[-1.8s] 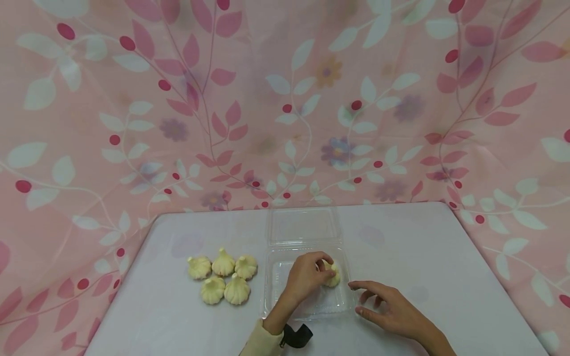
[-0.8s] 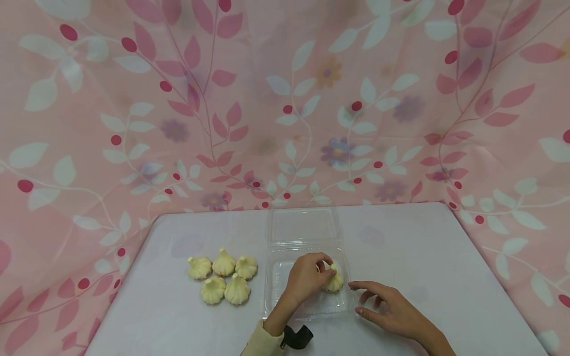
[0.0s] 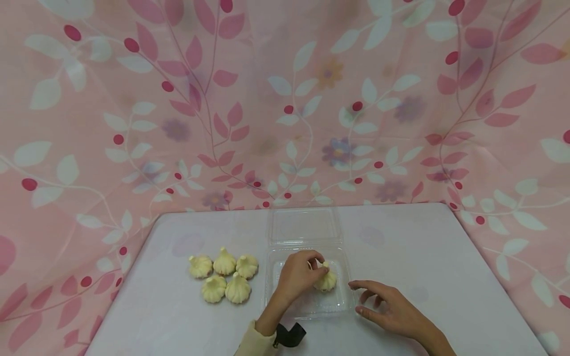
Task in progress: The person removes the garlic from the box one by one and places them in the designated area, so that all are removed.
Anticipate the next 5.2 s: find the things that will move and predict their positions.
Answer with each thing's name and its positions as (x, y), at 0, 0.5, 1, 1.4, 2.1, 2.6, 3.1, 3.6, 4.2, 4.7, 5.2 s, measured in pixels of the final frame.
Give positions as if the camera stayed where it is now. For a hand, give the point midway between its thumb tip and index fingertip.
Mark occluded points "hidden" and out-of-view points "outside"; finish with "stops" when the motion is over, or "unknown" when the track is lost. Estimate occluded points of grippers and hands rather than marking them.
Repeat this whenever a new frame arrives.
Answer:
garlic bulb: (326, 280) (322, 279) (317, 278) (311, 273) (298, 264) (291, 260) (281, 257) (271, 255) (260, 254) (251, 253) (240, 252)
left hand: (325, 269) (320, 267) (315, 265) (308, 262) (293, 254) (285, 251) (276, 249) (265, 248) (252, 246) (244, 245) (231, 244)

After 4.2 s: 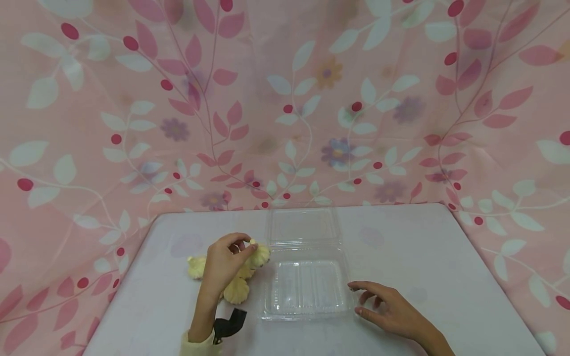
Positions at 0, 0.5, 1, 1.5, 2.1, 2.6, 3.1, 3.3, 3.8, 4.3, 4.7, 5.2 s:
garlic bulb: (259, 254) (251, 254) (239, 253) (232, 253) (224, 254) (216, 257) (207, 260) (204, 262) (198, 268) (192, 272) (191, 277) (190, 282)
left hand: (251, 247) (243, 245) (230, 244) (222, 245) (214, 246) (205, 247) (195, 250) (192, 252) (187, 256) (184, 260) (182, 266) (179, 271)

